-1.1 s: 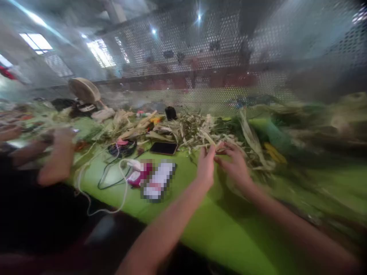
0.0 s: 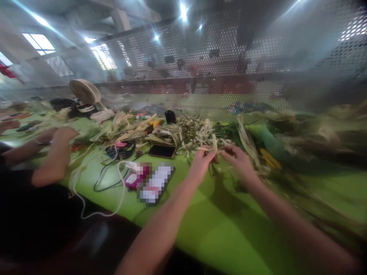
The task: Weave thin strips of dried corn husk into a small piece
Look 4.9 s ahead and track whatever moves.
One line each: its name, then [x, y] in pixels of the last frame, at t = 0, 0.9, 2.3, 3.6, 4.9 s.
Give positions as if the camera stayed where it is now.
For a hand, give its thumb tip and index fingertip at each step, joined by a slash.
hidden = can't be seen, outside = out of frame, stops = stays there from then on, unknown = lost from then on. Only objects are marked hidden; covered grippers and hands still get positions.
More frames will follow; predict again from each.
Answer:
small woven corn husk piece: [215, 151] [221, 154] [226, 157] [213, 153] [215, 153]
left hand: [215, 149]/[214, 153] [223, 157]/[223, 158] [225, 155]/[232, 164] [216, 150]/[216, 154] [212, 147]/[215, 153]
right hand: [222, 152]/[222, 151] [224, 150]/[228, 156] [229, 146]/[230, 142] [221, 155]/[224, 158] [219, 157]/[222, 160]

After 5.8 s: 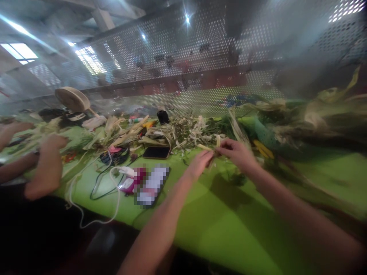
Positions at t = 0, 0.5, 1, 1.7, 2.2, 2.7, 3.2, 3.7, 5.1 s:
left hand: [216, 153]/[217, 154] [220, 155]/[220, 161] [210, 147]/[211, 153] [207, 146]/[209, 147] [206, 146]/[208, 148] [207, 151]/[212, 152] [209, 151]/[213, 153] [212, 150]/[213, 155] [218, 155]/[223, 153]

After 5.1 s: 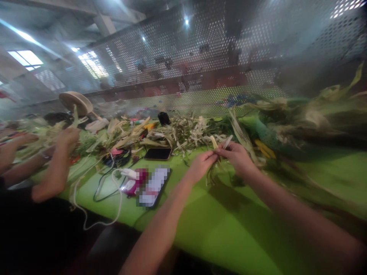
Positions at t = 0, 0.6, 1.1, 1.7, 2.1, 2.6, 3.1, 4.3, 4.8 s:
small woven corn husk piece: [216, 153] [207, 149] [207, 152] [214, 153] [223, 166] [221, 187] [222, 185] [218, 187] [223, 187]
left hand: [218, 156]/[223, 154] [208, 147]/[212, 149] [208, 150]/[206, 153] [215, 151]/[215, 156] [225, 167]/[224, 169] [223, 188]/[222, 187] [223, 188]/[224, 188] [216, 182]/[216, 183] [225, 193]/[228, 192]
right hand: [215, 150]/[218, 151] [209, 152]/[214, 156] [210, 159]/[212, 162] [219, 153]/[222, 158] [230, 165]/[231, 163] [227, 183]/[230, 183] [228, 182]/[229, 182] [219, 190]/[224, 192] [223, 187]/[223, 186]

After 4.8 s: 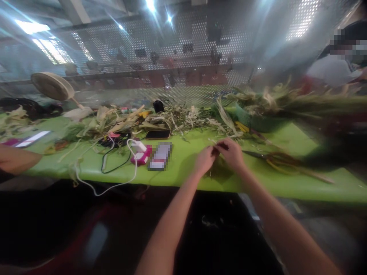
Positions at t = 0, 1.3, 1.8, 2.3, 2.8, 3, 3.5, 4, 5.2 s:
small woven corn husk piece: [216, 147] [208, 145] [206, 145] [213, 147] [209, 146] [208, 146] [212, 147] [214, 146] [210, 144]
left hand: [217, 152]/[219, 152] [208, 142]/[209, 145] [209, 144]/[206, 142] [213, 149]/[213, 147] [210, 145]/[209, 149] [209, 144]/[208, 149] [212, 149]/[215, 148] [216, 148]/[216, 149] [211, 146]/[213, 148]
right hand: [217, 146]/[216, 146] [216, 148]/[212, 141] [209, 153]/[207, 153] [216, 146]/[217, 146] [212, 149]/[214, 149] [213, 148]/[214, 150] [215, 147]/[216, 149] [218, 143]/[217, 144] [216, 146]/[216, 147]

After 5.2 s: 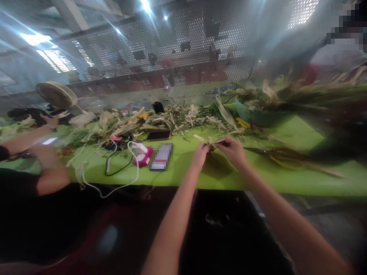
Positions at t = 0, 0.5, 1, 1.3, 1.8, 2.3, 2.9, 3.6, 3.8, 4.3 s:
left hand: [211, 144]/[213, 147] [214, 149]/[213, 152] [218, 149]/[219, 150] [217, 149]/[220, 152] [215, 147]/[215, 152] [216, 150]/[214, 154] [216, 152]/[216, 154] [214, 152]/[215, 153] [215, 153]/[216, 153] [217, 151]/[215, 155]
right hand: [215, 144]/[216, 145] [214, 147]/[212, 147] [215, 145]/[218, 143] [220, 141]/[222, 140] [219, 143]/[220, 143] [214, 148]/[214, 148] [218, 150]/[216, 150] [217, 150]/[213, 149] [216, 151]/[211, 147] [218, 146]/[218, 138]

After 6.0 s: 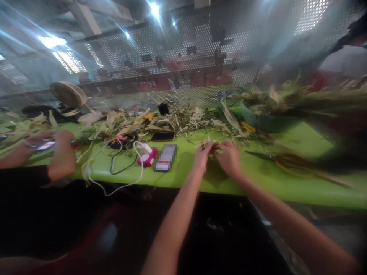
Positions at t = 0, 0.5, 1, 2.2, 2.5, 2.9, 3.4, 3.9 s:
small woven corn husk piece: [210, 145] [211, 144] [209, 144] [208, 146] [213, 147] [215, 145] [215, 146] [219, 147]
left hand: [212, 143]/[214, 143] [215, 143]/[214, 143] [211, 141]/[209, 143] [209, 142]/[208, 144] [216, 144]/[215, 148] [215, 144]/[214, 148] [216, 145]/[215, 151] [223, 150]/[222, 153]
right hand: [214, 150]/[213, 149] [216, 148]/[215, 151] [212, 151]/[213, 150] [214, 152]/[215, 153] [217, 146]/[219, 148] [221, 145]/[223, 148] [221, 145]/[220, 146] [224, 144]/[224, 143]

